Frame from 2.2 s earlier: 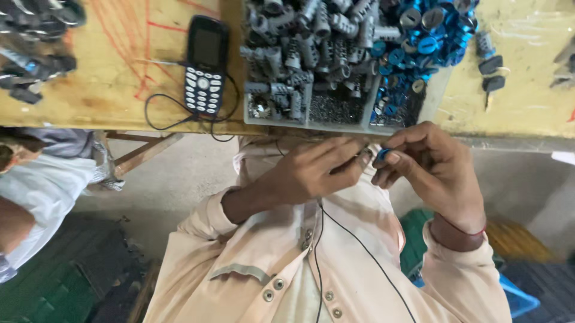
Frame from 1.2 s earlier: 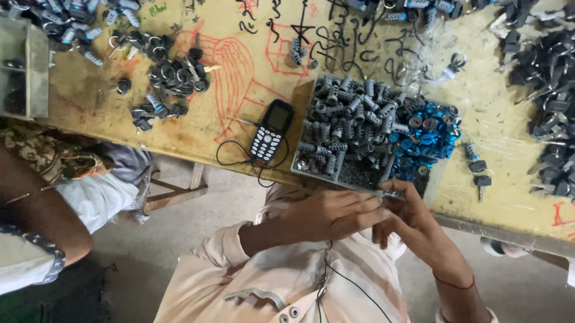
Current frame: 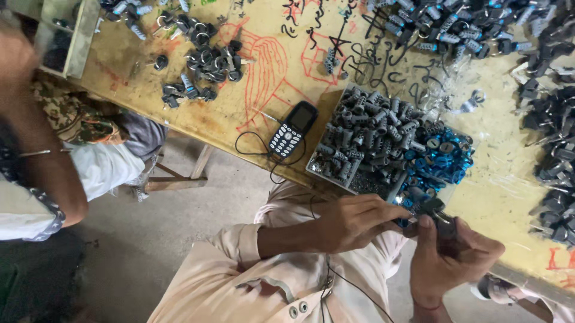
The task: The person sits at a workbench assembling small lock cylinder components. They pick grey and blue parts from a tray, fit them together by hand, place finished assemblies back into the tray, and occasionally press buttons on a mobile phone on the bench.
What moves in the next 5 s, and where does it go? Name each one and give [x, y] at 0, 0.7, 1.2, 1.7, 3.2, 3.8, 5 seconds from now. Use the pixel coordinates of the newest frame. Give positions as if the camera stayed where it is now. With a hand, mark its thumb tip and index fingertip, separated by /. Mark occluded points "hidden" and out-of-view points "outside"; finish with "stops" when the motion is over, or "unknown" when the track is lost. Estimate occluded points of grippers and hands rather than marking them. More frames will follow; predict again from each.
dark blue keypad mobile phone: [293, 131] [293, 131] [293, 131] [298, 116] [281, 124] [284, 119] hidden
grey lock cylinder: [402, 220] [382, 217] [419, 158] hidden hidden hidden hidden
pair of black-headed keys: [438, 216] [401, 215] [434, 162] hidden hidden hidden hidden
left hand: [391, 229]/[402, 212] [378, 227]/[382, 211] [341, 201]/[343, 198] [302, 139]/[289, 97] [281, 129]/[260, 104] [265, 116]/[268, 99] unknown
right hand: [430, 224]/[463, 234] [397, 224]/[413, 213] [443, 205]/[462, 172] [470, 197]/[498, 185] [414, 193]/[421, 185] [424, 187]/[426, 181] [435, 186]/[435, 177]

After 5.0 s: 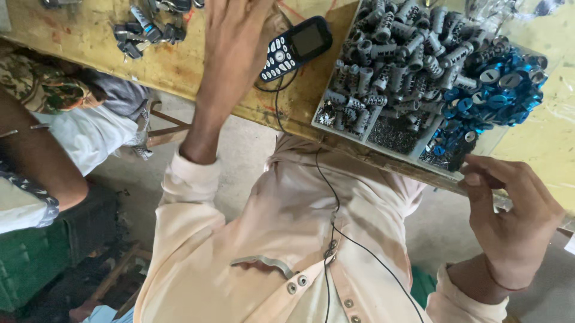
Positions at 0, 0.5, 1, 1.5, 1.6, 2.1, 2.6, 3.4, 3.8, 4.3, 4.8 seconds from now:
dark blue keypad mobile phone: hidden [305, 30] [304, 16] stops
right hand: [472, 170]/[475, 160] [476, 169]/[480, 156] [485, 167]/[484, 161] [420, 141]/[427, 136] [418, 141]/[421, 134] [414, 129]/[420, 125] [424, 131]/[433, 127] [411, 136]/[421, 129] [417, 136]/[426, 130] [417, 132]/[424, 125] [424, 148]/[424, 145]

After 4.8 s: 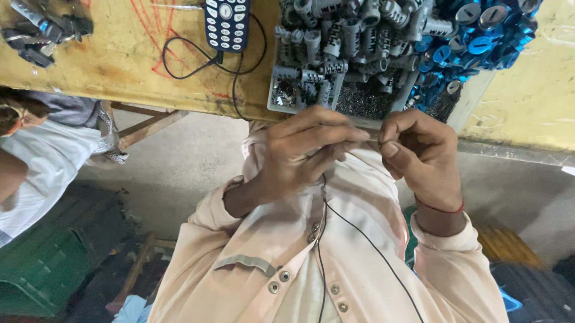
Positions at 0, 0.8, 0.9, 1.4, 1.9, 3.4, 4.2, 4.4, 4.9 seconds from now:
grey lock cylinder: hidden hidden hidden hidden hidden hidden hidden [380, 90] [369, 157]
tiny metal lock shutter: [370, 140] [383, 153] [381, 154] [376, 164] [373, 149] [371, 168] [365, 179] [362, 173] [350, 171]
left hand: [346, 143]/[354, 132] [371, 152]/[388, 144] [369, 153]/[387, 143] [366, 168]/[367, 159] [369, 153]/[368, 145] [364, 170]/[370, 164] [355, 179]/[360, 172] [354, 177]/[357, 171] [346, 166]/[350, 163]
right hand: [386, 142]/[387, 138] [390, 150]/[386, 147] [386, 151]/[385, 149] [386, 164]/[393, 141] [446, 122]/[453, 116] [371, 169]/[397, 162] [378, 166]/[388, 154] [379, 105]/[390, 97] [366, 164]/[376, 145]

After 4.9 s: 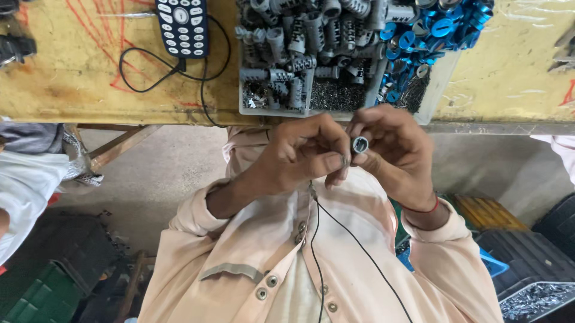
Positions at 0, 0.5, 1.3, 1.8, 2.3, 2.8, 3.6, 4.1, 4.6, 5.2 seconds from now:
grey lock cylinder: [360, 144] [362, 142] [361, 160] [374, 152] [371, 161] [349, 141] [361, 142] [366, 148] [362, 162] [474, 66]
blue lock cap: hidden hidden [424, 73] [383, 153] [372, 168] [358, 145] [370, 145] [376, 151] [367, 164] [477, 77]
pair of black-headed keys: hidden hidden hidden hidden hidden hidden [513, 45] [412, 155] [383, 164] [471, 91]
tiny metal lock shutter: [344, 161] [357, 142] hidden hidden hidden hidden hidden hidden hidden hidden
left hand: [340, 157]/[342, 153] [350, 149]/[343, 147] [354, 165]/[363, 153] [361, 169]/[366, 161] [366, 173]/[383, 156] [361, 155]/[369, 136] [370, 154]/[382, 132] [374, 153]/[388, 134] [357, 168]/[368, 153] [272, 120]/[271, 112]
right hand: [358, 152]/[366, 131] [375, 134]/[368, 131] [430, 88]/[439, 81] [396, 160]/[389, 145] [372, 167]/[383, 143] outside [513, 65]/[532, 45] [426, 145]/[431, 128] [396, 164]/[389, 136] [470, 99]/[488, 80]

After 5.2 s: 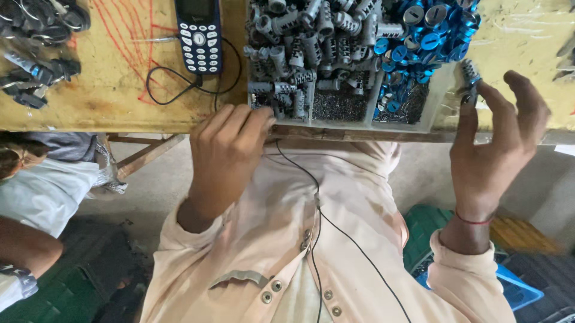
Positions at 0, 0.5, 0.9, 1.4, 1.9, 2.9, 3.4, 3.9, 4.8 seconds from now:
tiny metal lock shutter: hidden hidden hidden [263, 118] [347, 132] [335, 136] [337, 134] [343, 136] [337, 141]
left hand: [271, 124]/[270, 116] [248, 126]/[250, 123] [250, 122]/[251, 117] [256, 128]/[253, 120] [328, 137]/[333, 125] [324, 137]/[333, 129] [325, 137]/[329, 130] [332, 139]/[336, 128] [329, 142]/[332, 129]
right hand: [466, 102]/[480, 83] [353, 123]/[355, 119] [351, 119]/[355, 112] [355, 112]/[356, 111] [357, 129]/[352, 130] [343, 137]/[343, 126] [356, 124]/[355, 120] [352, 136]/[344, 134] [346, 144]/[348, 131]

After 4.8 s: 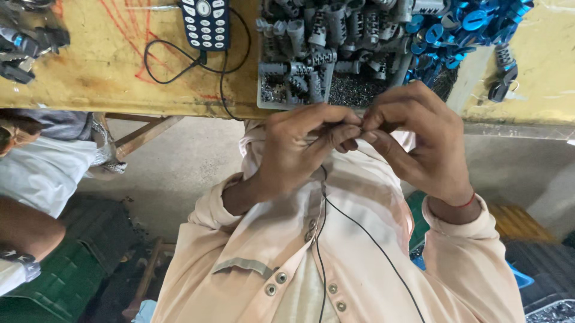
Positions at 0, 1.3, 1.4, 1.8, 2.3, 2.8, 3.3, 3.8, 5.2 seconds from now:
grey lock cylinder: hidden hidden hidden hidden hidden hidden [368, 142] [370, 130] [380, 155]
tiny metal lock shutter: [361, 130] [374, 139] [374, 142] [372, 143] [370, 145] [355, 157] [360, 155] [363, 131] hidden
left hand: [352, 131]/[356, 116] [365, 138]/[373, 131] [363, 142]/[369, 135] [361, 143]/[368, 136] [362, 144]/[368, 145] [348, 157]/[352, 154] [350, 153]/[354, 147] [359, 135]/[354, 135] [378, 165]/[375, 159]
right hand: [370, 133]/[374, 120] [380, 144]/[390, 138] [381, 145]/[390, 139] [378, 145]/[387, 140] [373, 149]/[382, 146] [372, 140]/[379, 123] [371, 136]/[372, 116] [392, 130]/[378, 122] [392, 154]/[401, 139]

